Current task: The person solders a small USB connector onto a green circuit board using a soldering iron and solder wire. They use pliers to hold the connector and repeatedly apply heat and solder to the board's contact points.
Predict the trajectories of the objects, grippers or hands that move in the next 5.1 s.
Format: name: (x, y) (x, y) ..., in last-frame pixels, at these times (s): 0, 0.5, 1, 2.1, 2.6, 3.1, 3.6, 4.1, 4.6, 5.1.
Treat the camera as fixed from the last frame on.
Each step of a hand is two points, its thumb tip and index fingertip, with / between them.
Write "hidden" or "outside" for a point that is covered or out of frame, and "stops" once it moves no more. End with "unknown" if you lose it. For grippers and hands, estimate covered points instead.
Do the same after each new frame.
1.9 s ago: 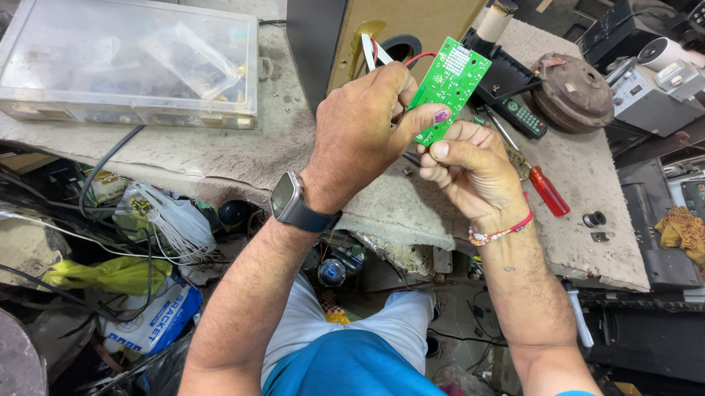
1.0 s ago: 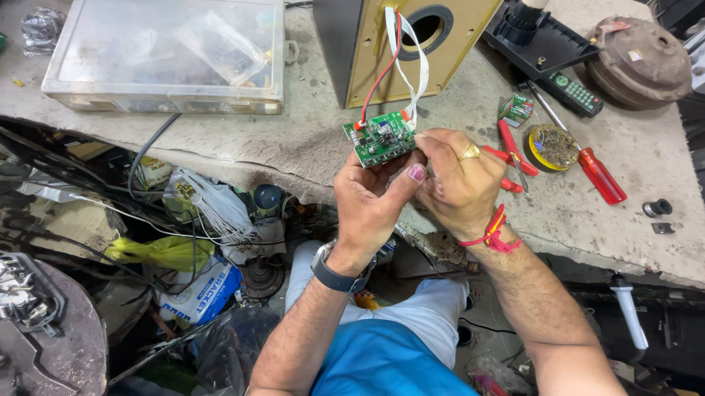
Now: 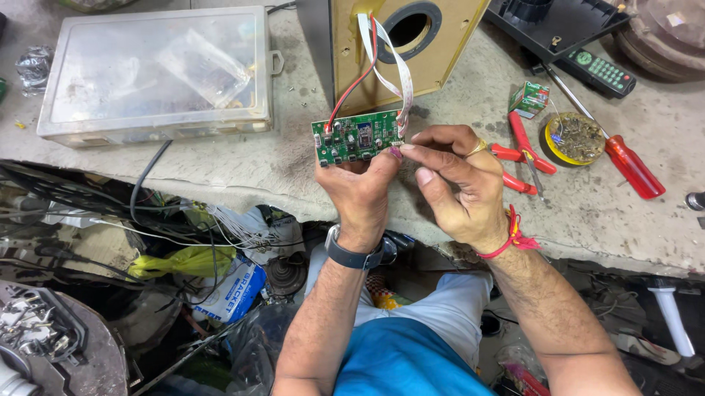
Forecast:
green circuit board with wires: (358, 136) (359, 134) (356, 128) (341, 124) (335, 125) (341, 131) (341, 128) (340, 126) (345, 129) (338, 128)
grey-handled soldering iron: (663, 290) (663, 290) hidden outside outside outside outside outside outside (688, 180)
left hand: (393, 148)/(371, 128) (392, 147)/(368, 127) (383, 148)/(368, 129) (374, 145)/(372, 137) (365, 147)/(363, 143) (367, 150)/(348, 134) (368, 147)/(362, 132) (371, 145)/(355, 142) (371, 148)/(364, 149) (366, 153)/(356, 144)
right hand: (420, 172)/(409, 150) (420, 155)/(413, 137) (445, 167)/(453, 153) outside outside outside outside outside outside outside/(699, 199)

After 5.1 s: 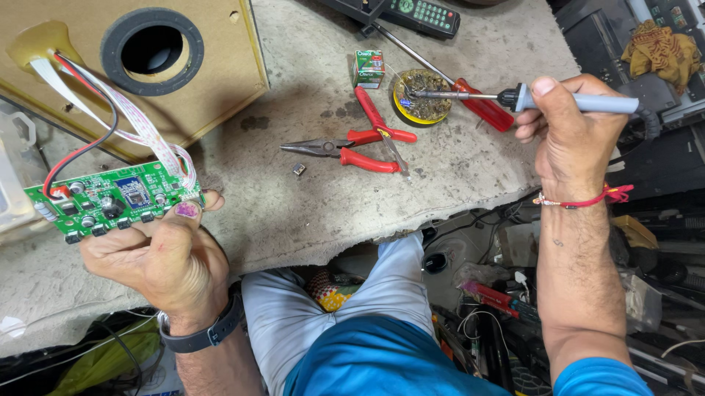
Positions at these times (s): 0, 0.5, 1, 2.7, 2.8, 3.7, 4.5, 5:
green circuit board with wires: (113, 198) (112, 200) (108, 202) (133, 189) (134, 190) (141, 183) stops
grey-handled soldering iron: (521, 98) (522, 96) (518, 93) hidden (487, 110) (386, 178) (359, 193) (354, 196)
left hand: (179, 206)/(154, 206) (180, 204)/(163, 207) (174, 207)/(165, 216) (184, 199)/(136, 182) (186, 200)/(142, 180) (197, 192)/(70, 157) (184, 202)/(77, 159) (182, 200)/(85, 154)

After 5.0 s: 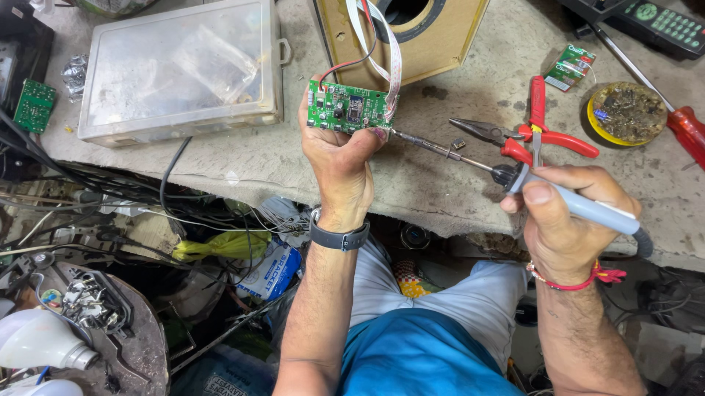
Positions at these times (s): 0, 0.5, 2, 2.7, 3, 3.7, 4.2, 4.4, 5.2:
grey-handled soldering iron: (517, 178) (468, 228) (456, 235) (459, 234) (459, 232) (504, 202) (512, 188) (533, 156) (538, 75)
right hand: (540, 190)/(538, 185) (464, 240)/(483, 236) (456, 257)/(467, 241) (458, 248)/(477, 241) (457, 249)/(477, 240) (527, 217)/(528, 204) (536, 199)/(526, 195) (560, 153)/(554, 156) (568, 48)/(574, 58)

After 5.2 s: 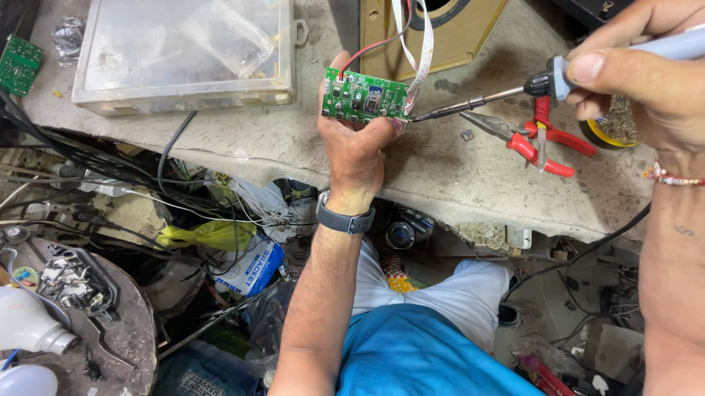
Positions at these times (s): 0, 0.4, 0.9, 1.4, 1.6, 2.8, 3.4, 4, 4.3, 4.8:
green circuit board with wires: (366, 97) (367, 98) (371, 98) (369, 98) (369, 99) (368, 96) (389, 100) (366, 103) (374, 103) (380, 113)
grey-handled soldering iron: (556, 80) (625, 142) (503, 212) (495, 210) (476, 221) (520, 246) (677, 205) (700, 160) outside outside
left hand: (388, 120)/(349, 53) (388, 122)/(358, 52) (390, 123)/(364, 53) (392, 120)/(361, 52) (393, 121)/(362, 53) (390, 118)/(360, 49) (405, 121)/(376, 54) (400, 122)/(354, 55) (409, 121)/(363, 63) (411, 132)/(378, 80)
right hand: (588, 58)/(590, 68) (655, 146)/(632, 152) (498, 229)/(529, 211) (485, 222)/(512, 211) (463, 231)/(487, 229) (498, 264)/(543, 260) (686, 228)/(696, 218) outside outside outside

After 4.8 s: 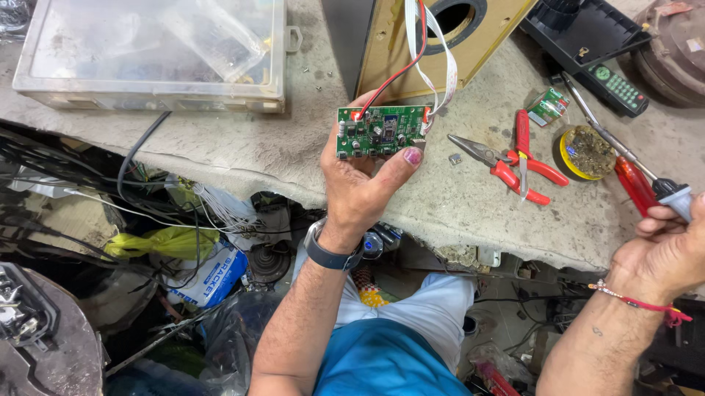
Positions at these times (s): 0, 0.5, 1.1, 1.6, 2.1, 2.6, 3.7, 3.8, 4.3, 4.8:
green circuit board with wires: (381, 131) (403, 132) (418, 140) (442, 131) (459, 129) (407, 113) (470, 134) (474, 129) (469, 143) (459, 139)
grey-handled soldering iron: (672, 195) (691, 203) (679, 202) (691, 210) (686, 208) outside (643, 325) stops
red-handled wire cutter: (522, 155) (522, 155) (522, 155) (522, 155) (522, 155) (522, 155) (540, 152) (541, 145) outside outside
left hand: (413, 154)/(381, 95) (355, 137)/(401, 142) (423, 134)/(415, 110) (478, 97)/(481, 97) (496, 86)/(486, 80) (413, 103)/(412, 90) (487, 101)/(488, 81) (490, 97)/(488, 90) (484, 100)/(492, 81) (475, 107)/(466, 90)
right hand: (703, 209)/(682, 214) outside outside/(700, 223) outside outside outside (522, 155)/(560, 140) (523, 146)/(549, 133) (679, 215)/outside outside

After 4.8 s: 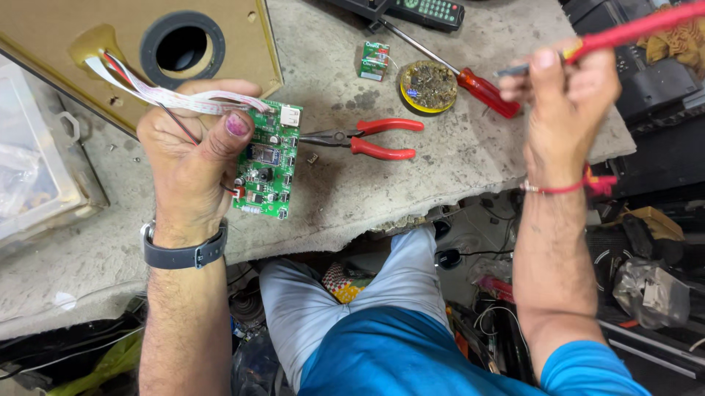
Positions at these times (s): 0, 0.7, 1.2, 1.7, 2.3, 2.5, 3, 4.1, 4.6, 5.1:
red-handled wire cutter: (578, 48) (449, 32) (454, 32) (476, 25) (405, 200) (362, 165) (343, 164) (347, 145) (346, 133) (478, 114)
left hand: (244, 130)/(245, 103) (251, 124)/(250, 106) (253, 125)/(251, 104) (258, 127)/(259, 99) (256, 126)/(255, 103) (256, 124)/(254, 104) (262, 119)/(257, 101) (261, 116)/(255, 106) (268, 113)/(257, 114) (263, 120)/(254, 127)
right hand: (536, 51)/(538, 58) (431, 42)/(444, 34) (434, 42)/(447, 35) (457, 30)/(469, 29) (392, 169)/(411, 153) (351, 150)/(367, 139) (331, 148)/(342, 131) (341, 130)/(354, 122) (336, 124)/(348, 116) (459, 120)/(467, 128)

